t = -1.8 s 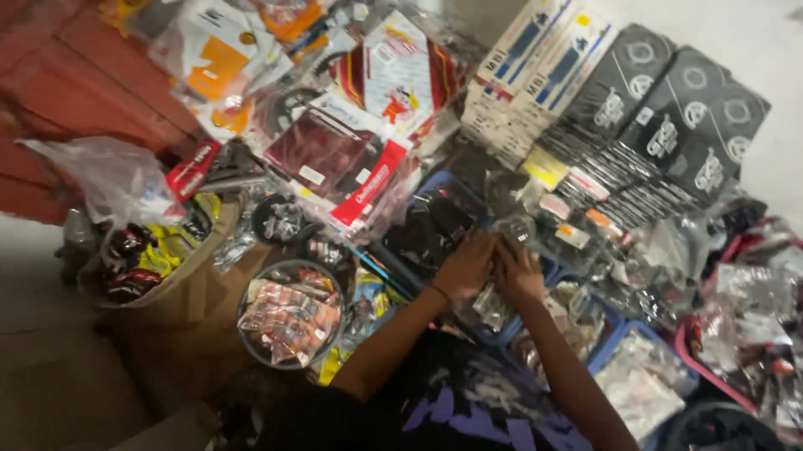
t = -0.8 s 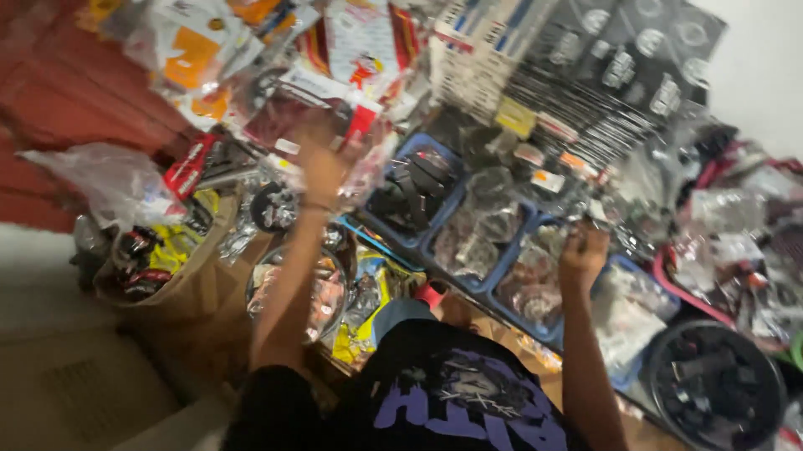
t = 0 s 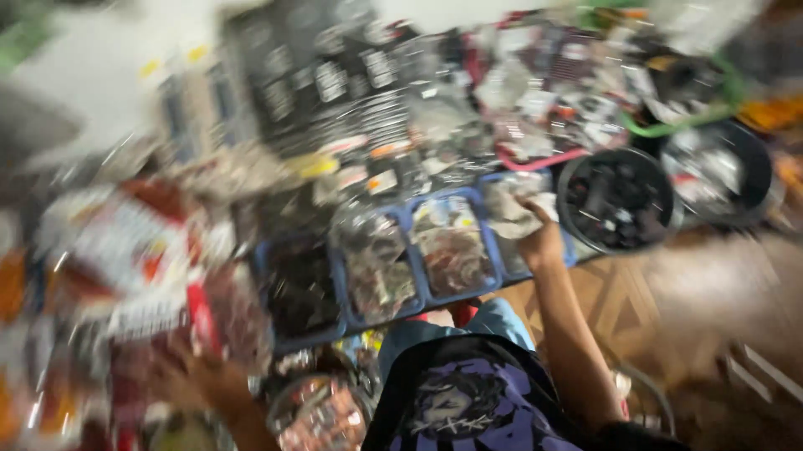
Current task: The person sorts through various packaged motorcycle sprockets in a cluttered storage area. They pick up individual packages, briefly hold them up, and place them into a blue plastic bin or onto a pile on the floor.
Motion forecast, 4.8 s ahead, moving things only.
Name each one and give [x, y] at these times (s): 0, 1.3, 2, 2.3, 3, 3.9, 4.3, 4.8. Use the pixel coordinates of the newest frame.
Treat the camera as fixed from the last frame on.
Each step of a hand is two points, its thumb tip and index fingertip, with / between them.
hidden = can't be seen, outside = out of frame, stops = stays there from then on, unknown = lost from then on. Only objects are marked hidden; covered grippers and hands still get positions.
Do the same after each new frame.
maroon Otaka sprocket pack: [148, 351] [209, 353] [227, 343] [224, 340] [249, 322] [438, 302] [487, 262] [482, 235]
left hand: [195, 341]/[176, 333] [172, 374]/[120, 413] [173, 385]/[134, 412] [173, 381]/[135, 406] [198, 370]/[176, 385] [419, 341]/[413, 342] [459, 273]/[446, 267] [446, 257]/[435, 243]
right hand: [522, 223]/[519, 198] [394, 211]/[393, 224] [227, 376]/[250, 360] [230, 382]/[257, 368] [255, 357]/[274, 354] [432, 327]/[439, 316] [498, 269]/[501, 274] [495, 245]/[505, 227]

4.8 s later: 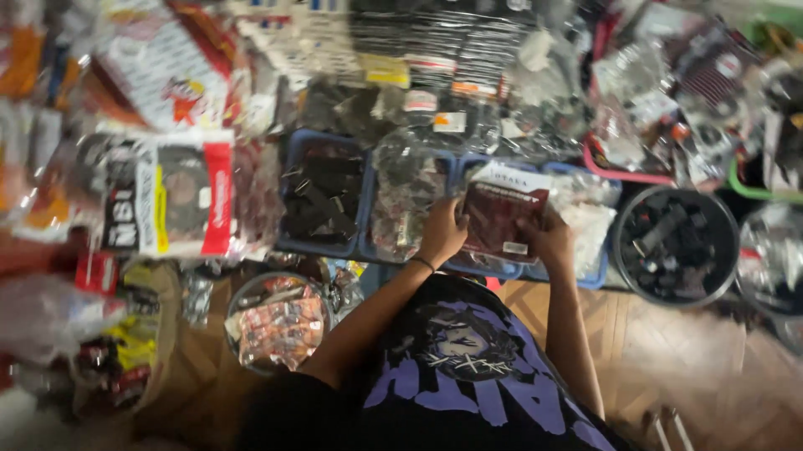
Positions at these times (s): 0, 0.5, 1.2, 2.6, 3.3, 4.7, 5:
maroon Otaka sprocket pack: [504, 213] [479, 215] [479, 215] [479, 215] [479, 215] [479, 215] hidden
MBI sprocket pack with red and yellow stripes: [169, 194] [139, 225] [173, 197] [221, 207] [410, 264] [481, 230] [496, 229]
maroon Otaka sprocket pack: hidden hidden hidden hidden [402, 207] [376, 236] [438, 243]
left hand: [467, 217]/[463, 199] [131, 206]/[111, 200] [127, 203]/[96, 200] [164, 203]/[152, 201] [382, 226]/[377, 223] [348, 223]/[341, 224] [412, 217]/[408, 219]
right hand: [519, 226]/[535, 213] [389, 219]/[391, 205] [177, 227]/[189, 229] [247, 215]/[252, 208] [422, 259]/[425, 248] [506, 259]/[505, 255] [499, 257]/[489, 262]

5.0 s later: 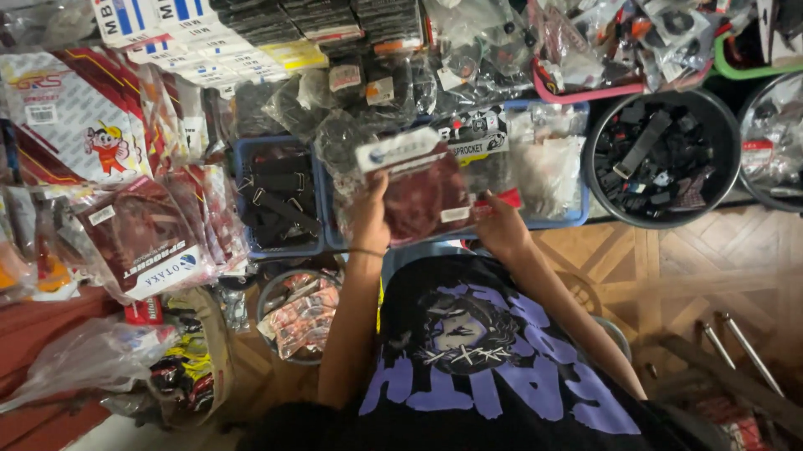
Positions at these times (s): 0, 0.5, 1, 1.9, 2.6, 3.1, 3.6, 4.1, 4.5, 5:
MBI sprocket pack with red and yellow stripes: [479, 157] [469, 143] [459, 128] hidden hidden hidden hidden hidden hidden hidden
maroon Otaka sprocket pack: [417, 188] [468, 174] [477, 192] [465, 169] [489, 147] [489, 147] [489, 147] [489, 147] hidden hidden
maroon Otaka sprocket pack: [144, 238] [144, 238] [144, 238] [144, 238] [144, 238] [173, 204] [213, 215] [417, 179] [493, 157] [482, 154]
left hand: [382, 168]/[383, 170] [440, 146]/[438, 148] [460, 185]/[452, 176] [420, 183]/[415, 157] [168, 224]/[146, 205] [131, 200]/[96, 219] [176, 224]/[140, 244] [390, 180]/[379, 175] [469, 152]/[455, 140] [442, 171]/[419, 149]
right hand: [489, 186]/[480, 194] [519, 196]/[493, 216] [496, 199]/[505, 200] [485, 187]/[506, 182] [340, 209]/[349, 203] [166, 210]/[188, 202] [202, 219]/[215, 212] [439, 187]/[436, 163] [514, 167]/[524, 160] [498, 167]/[524, 160]

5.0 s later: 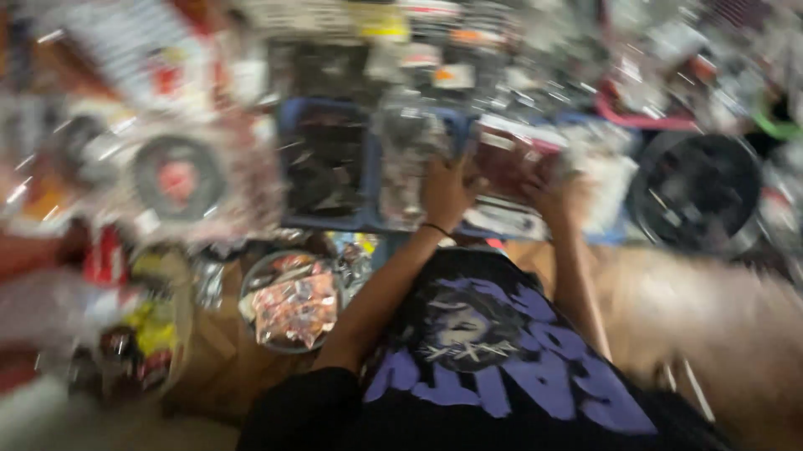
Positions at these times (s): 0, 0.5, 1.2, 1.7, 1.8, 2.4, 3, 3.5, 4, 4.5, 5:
maroon Otaka sprocket pack: [512, 173] [491, 169] [491, 169] [491, 169] [491, 169] [491, 169] hidden hidden hidden hidden hidden
black sprocket in clear bag: [177, 180] [195, 171] [205, 162] [279, 153] [299, 153] [489, 167] hidden hidden hidden hidden hidden
black sprocket in clear bag: hidden hidden hidden [205, 162] [211, 164] [234, 184] [466, 171] [473, 186] [473, 187] [514, 178] [514, 178]
silver sprocket in red-printed clear bag: hidden hidden hidden hidden hidden [157, 171] [157, 171] [157, 171] [157, 171] [157, 171] [180, 156]
left hand: [485, 180]/[466, 154] [138, 181]/[104, 170] [151, 173]/[111, 173] [161, 177]/[97, 177] [165, 177]/[105, 178] [233, 187]/[193, 188] [471, 170]/[451, 157] [480, 185]/[462, 183] [448, 178]/[437, 172] [181, 172]/[179, 162] [147, 150]/[121, 159]
right hand: [533, 189]/[557, 187] [288, 192]/[300, 184] [178, 167]/[209, 155] [233, 158]/[274, 132] [266, 161]/[294, 132] [515, 174]/[525, 173] [532, 185]/[547, 185] [521, 192]/[529, 204] [508, 195]/[531, 208] [334, 170]/[351, 173] [209, 173]/[233, 180]

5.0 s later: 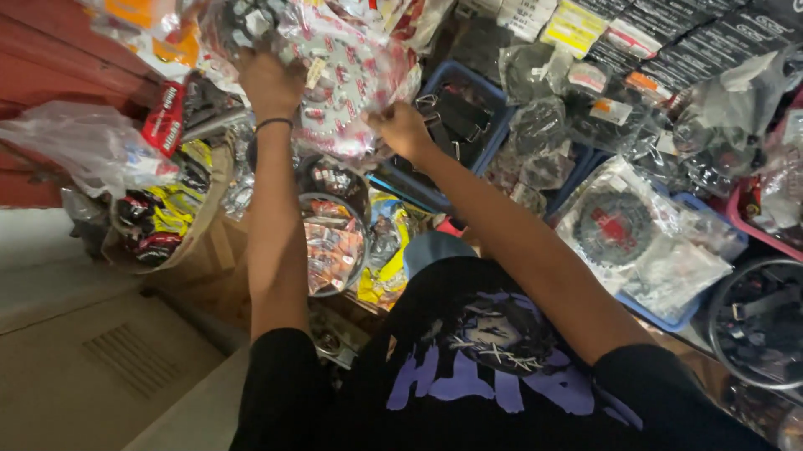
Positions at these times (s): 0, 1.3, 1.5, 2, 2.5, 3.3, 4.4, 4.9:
silver sprocket in red-printed clear bag: [336, 85] [560, 232] [612, 241] [673, 283] [602, 264] [606, 267] [633, 259] [633, 259]
silver sprocket in red-printed clear bag: hidden [336, 107] [336, 107] [336, 107] [336, 107] [336, 107] [350, 124] [362, 130]
left hand: [302, 63]/[273, 60] [526, 198]/[517, 197] [609, 218]/[599, 214] [682, 258]/[661, 257] [562, 276]/[552, 275] [595, 264]/[586, 238] [357, 126]/[341, 105] [349, 114]/[314, 109]
right hand: [365, 117]/[379, 132] [586, 273]/[595, 264] [625, 278]/[623, 285] [686, 302]/[689, 298] [641, 283]/[662, 270] [640, 286]/[660, 284] [422, 189]/[433, 187] [383, 133]/[408, 158]

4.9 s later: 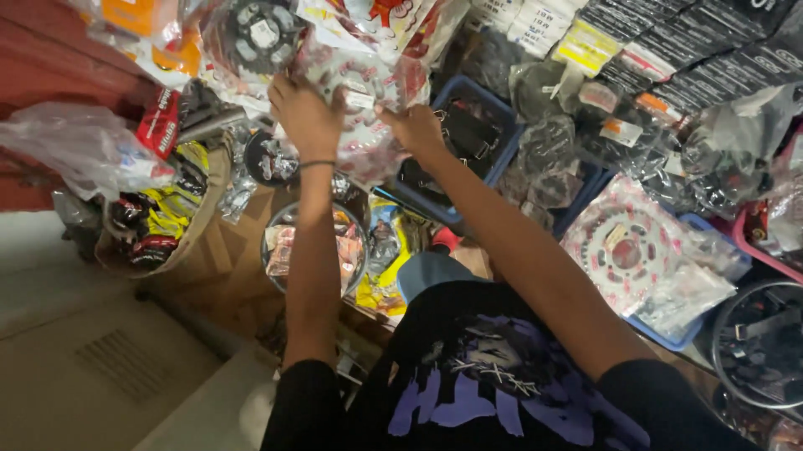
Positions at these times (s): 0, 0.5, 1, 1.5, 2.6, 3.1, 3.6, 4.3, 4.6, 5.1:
silver sprocket in red-printed clear bag: [355, 106] [418, 146] [578, 260] [652, 272] [614, 270] stops
silver sprocket in red-printed clear bag: hidden [345, 100] [345, 100] [345, 100] [345, 100] [347, 105] [346, 102] [367, 136] [424, 155] [609, 229]
left hand: [342, 87]/[306, 79] [407, 149]/[366, 133] [539, 244]/[534, 232] [636, 262]/[622, 243] [356, 121]/[352, 108] [315, 90]/[290, 77] [329, 101]/[292, 82] [349, 133]/[314, 117] [395, 162]/[389, 156] [567, 236]/[560, 216]
right hand: [377, 109]/[402, 137] [437, 159]/[455, 141] [608, 287]/[608, 290] [664, 297]/[670, 302] [462, 194]/[466, 201] [364, 131]/[392, 113] [362, 131]/[386, 128] [381, 168]/[383, 161] [452, 185]/[467, 171] [646, 268]/[667, 266]

